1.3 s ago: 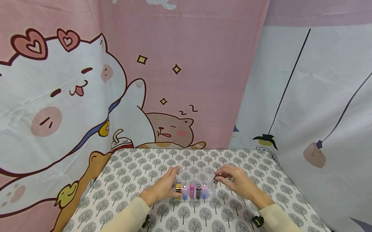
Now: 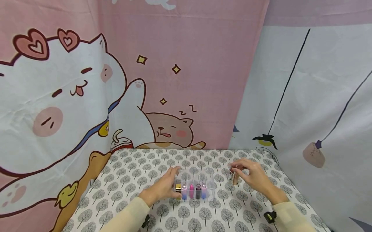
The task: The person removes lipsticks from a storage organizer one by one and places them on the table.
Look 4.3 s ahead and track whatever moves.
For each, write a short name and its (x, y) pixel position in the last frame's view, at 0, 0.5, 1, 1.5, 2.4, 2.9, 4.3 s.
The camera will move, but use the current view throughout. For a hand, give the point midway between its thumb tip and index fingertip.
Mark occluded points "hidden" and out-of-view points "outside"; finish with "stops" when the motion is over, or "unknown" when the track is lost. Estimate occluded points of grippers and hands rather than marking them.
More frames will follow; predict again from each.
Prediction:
dark red lipstick with clear cap: (232, 173) (239, 170) (244, 169) (246, 172) (244, 177) stops
right hand: (237, 169) (244, 166) (249, 166) (251, 168) (248, 175) (247, 176) (242, 172)

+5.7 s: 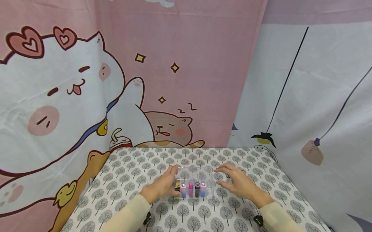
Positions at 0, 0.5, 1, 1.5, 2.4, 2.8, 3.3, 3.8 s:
right hand: (220, 177) (214, 181) (209, 183) (207, 185) stops

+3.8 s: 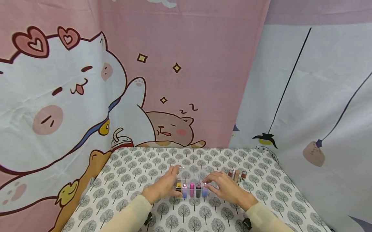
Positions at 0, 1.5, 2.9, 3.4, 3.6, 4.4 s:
pink and blue gradient lipstick: (205, 189) (211, 179) (228, 175) (235, 177) (237, 178) (248, 181)
right hand: (208, 185) (216, 177) (234, 173) (241, 173) (243, 175) (253, 177)

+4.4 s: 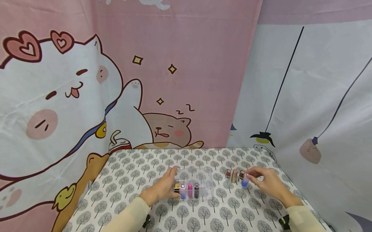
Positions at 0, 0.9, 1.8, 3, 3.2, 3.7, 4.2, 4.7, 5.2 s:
right hand: (250, 176) (254, 175) (253, 173) (254, 170) (253, 170) (247, 169) (237, 171) (225, 175) (213, 179)

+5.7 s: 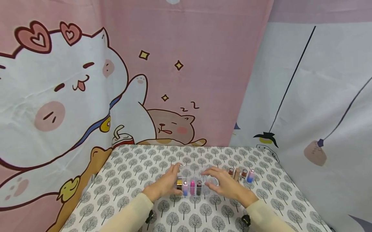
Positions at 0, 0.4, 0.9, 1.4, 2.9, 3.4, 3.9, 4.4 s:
black lipstick: (199, 188) (199, 188) (199, 188) (199, 189) (201, 183) (204, 182) (207, 179) (213, 177)
right hand: (207, 179) (203, 182) (201, 183) (201, 185) (204, 178) (208, 177) (213, 175) (219, 173)

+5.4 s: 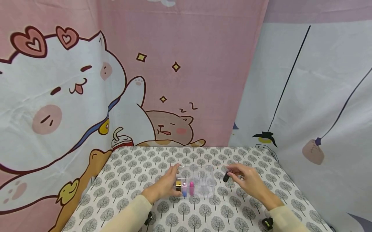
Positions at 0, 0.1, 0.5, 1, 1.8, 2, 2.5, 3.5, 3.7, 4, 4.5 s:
black lipstick: (227, 177) (227, 177) (230, 180) (231, 182) (232, 184) (232, 184) (232, 184) (232, 184) (232, 184) (232, 184) hidden
right hand: (232, 172) (233, 173) (235, 176) (236, 178) (236, 180) (236, 180) (236, 180) (232, 176) (229, 175) (224, 176) (213, 178)

